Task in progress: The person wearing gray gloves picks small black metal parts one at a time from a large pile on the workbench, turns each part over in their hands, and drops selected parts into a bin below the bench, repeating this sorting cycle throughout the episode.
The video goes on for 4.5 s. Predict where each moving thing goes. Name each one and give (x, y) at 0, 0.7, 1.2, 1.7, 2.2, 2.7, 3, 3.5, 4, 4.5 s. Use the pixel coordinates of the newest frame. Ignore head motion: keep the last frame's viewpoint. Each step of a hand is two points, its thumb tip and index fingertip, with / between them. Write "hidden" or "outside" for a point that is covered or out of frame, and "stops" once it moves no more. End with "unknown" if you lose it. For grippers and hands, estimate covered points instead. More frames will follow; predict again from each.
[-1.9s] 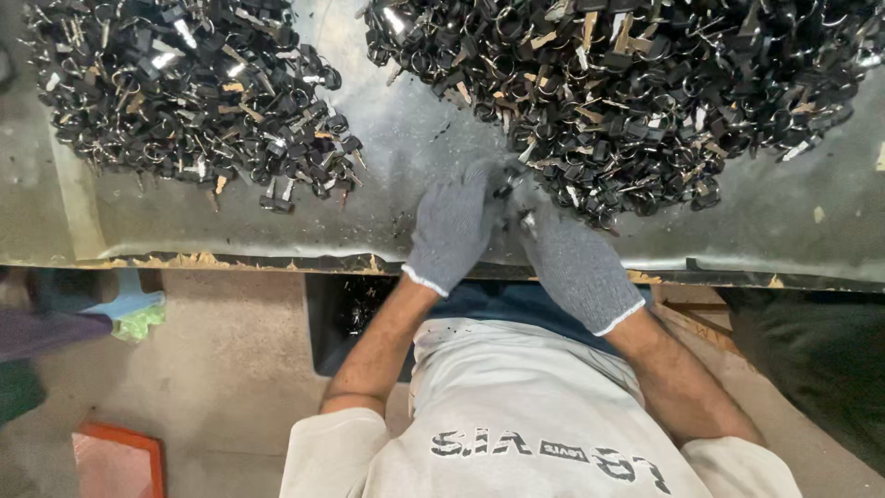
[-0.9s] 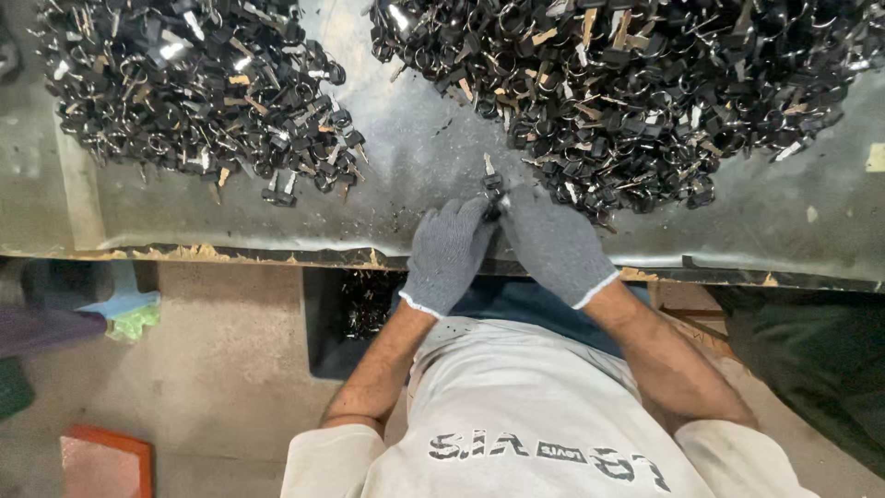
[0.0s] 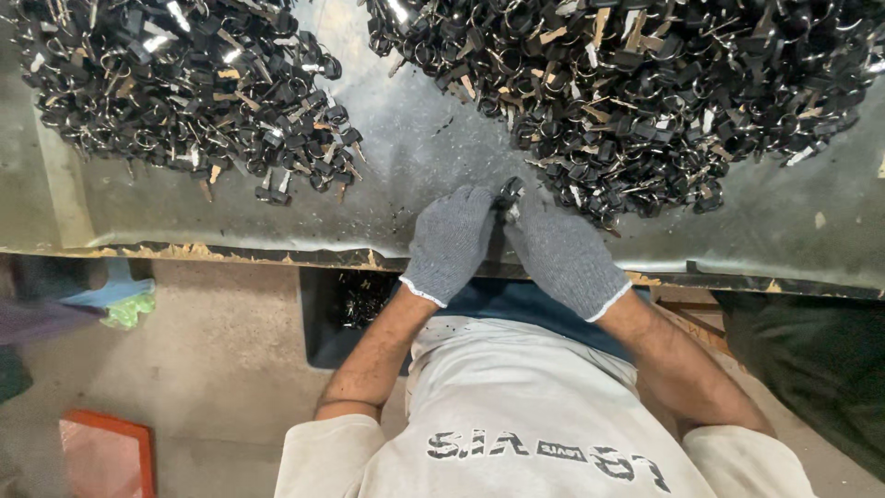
black-headed keys on a ring: (510, 194) (510, 188) (500, 187) (510, 185) (502, 218) (507, 217) (502, 214) (510, 208) (381, 175) (349, 185)
small metal trimming tool: (513, 213) (519, 208) (516, 205) (519, 215) (523, 225) hidden hidden hidden (521, 225) (508, 246)
left hand: (491, 214)/(486, 203) (489, 217)/(491, 196) (492, 218)/(494, 189) (492, 217)/(503, 194) (487, 223)/(485, 206) (487, 232)/(502, 193) (487, 240)/(499, 208) (492, 235)/(502, 207) (450, 206)/(441, 182) (506, 189)/(498, 176)
right hand: (511, 229)/(529, 179) (519, 222)/(535, 195) (514, 221)/(524, 182) (509, 235)/(519, 216) (523, 238)/(535, 211) (514, 239)/(525, 191) (523, 245)/(532, 218) (531, 224)/(545, 205) (511, 238)/(527, 196) (517, 263)/(528, 246)

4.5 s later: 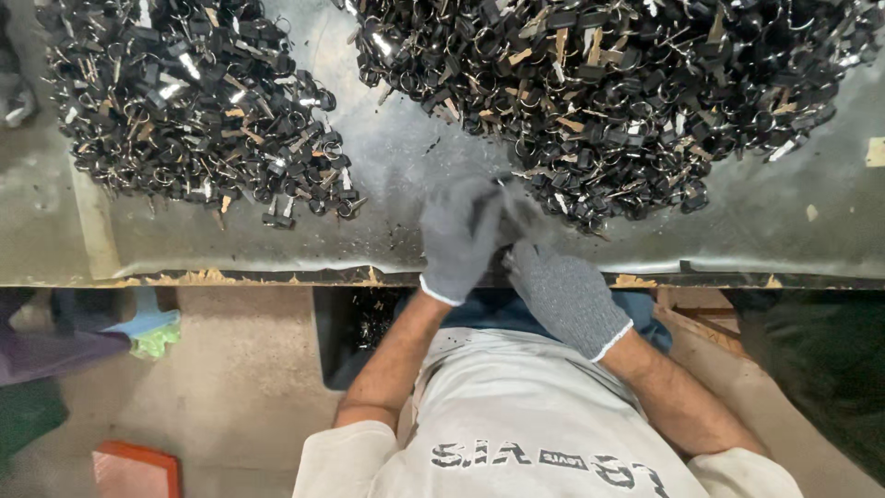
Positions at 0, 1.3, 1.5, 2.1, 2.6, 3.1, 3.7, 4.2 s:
black-headed keys on a ring: (498, 198) (498, 211) (503, 216) (511, 225) (509, 225) (510, 208) (500, 204) (501, 212)
small metal trimming tool: (509, 257) hidden hidden hidden hidden (488, 271) (503, 244) (517, 218)
left hand: (499, 202)/(489, 190) (489, 234)/(491, 217) (490, 240)/(494, 226) (493, 246)/(486, 243) (500, 246)/(487, 250) (497, 212)/(514, 188) (484, 232)/(483, 217) (490, 232)/(483, 216)
right hand: (519, 274)/(529, 257) (520, 227)/(532, 217) (521, 231)/(535, 227) (532, 250)/(538, 223) (524, 244)/(530, 228) (492, 287)/(507, 271) (503, 240)/(511, 196) (507, 235)/(519, 212)

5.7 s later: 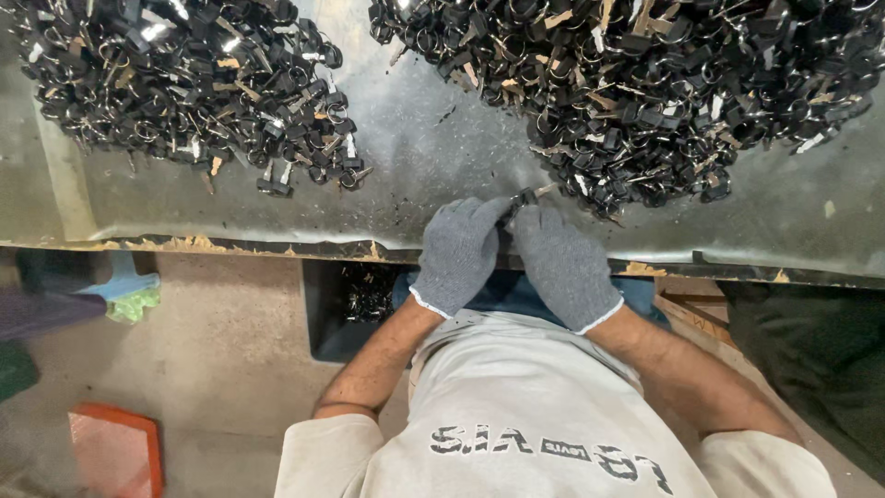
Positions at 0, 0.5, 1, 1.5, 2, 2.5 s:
black-headed keys on a ring: hidden hidden hidden (504, 180) (506, 195) (517, 199)
small metal trimming tool: (523, 211) (516, 210) (509, 209) (539, 199) (519, 219) (499, 238)
left hand: (489, 226)/(504, 199) (495, 226)/(502, 205) (524, 126)/(558, 108) (509, 201)/(500, 176) (496, 212)/(499, 202) (510, 193)/(526, 172)
right hand: (519, 232)/(529, 223) (524, 227)/(542, 208) (514, 224)/(528, 199) (534, 218)/(555, 208) (526, 214)/(532, 202) (501, 253)/(517, 232)

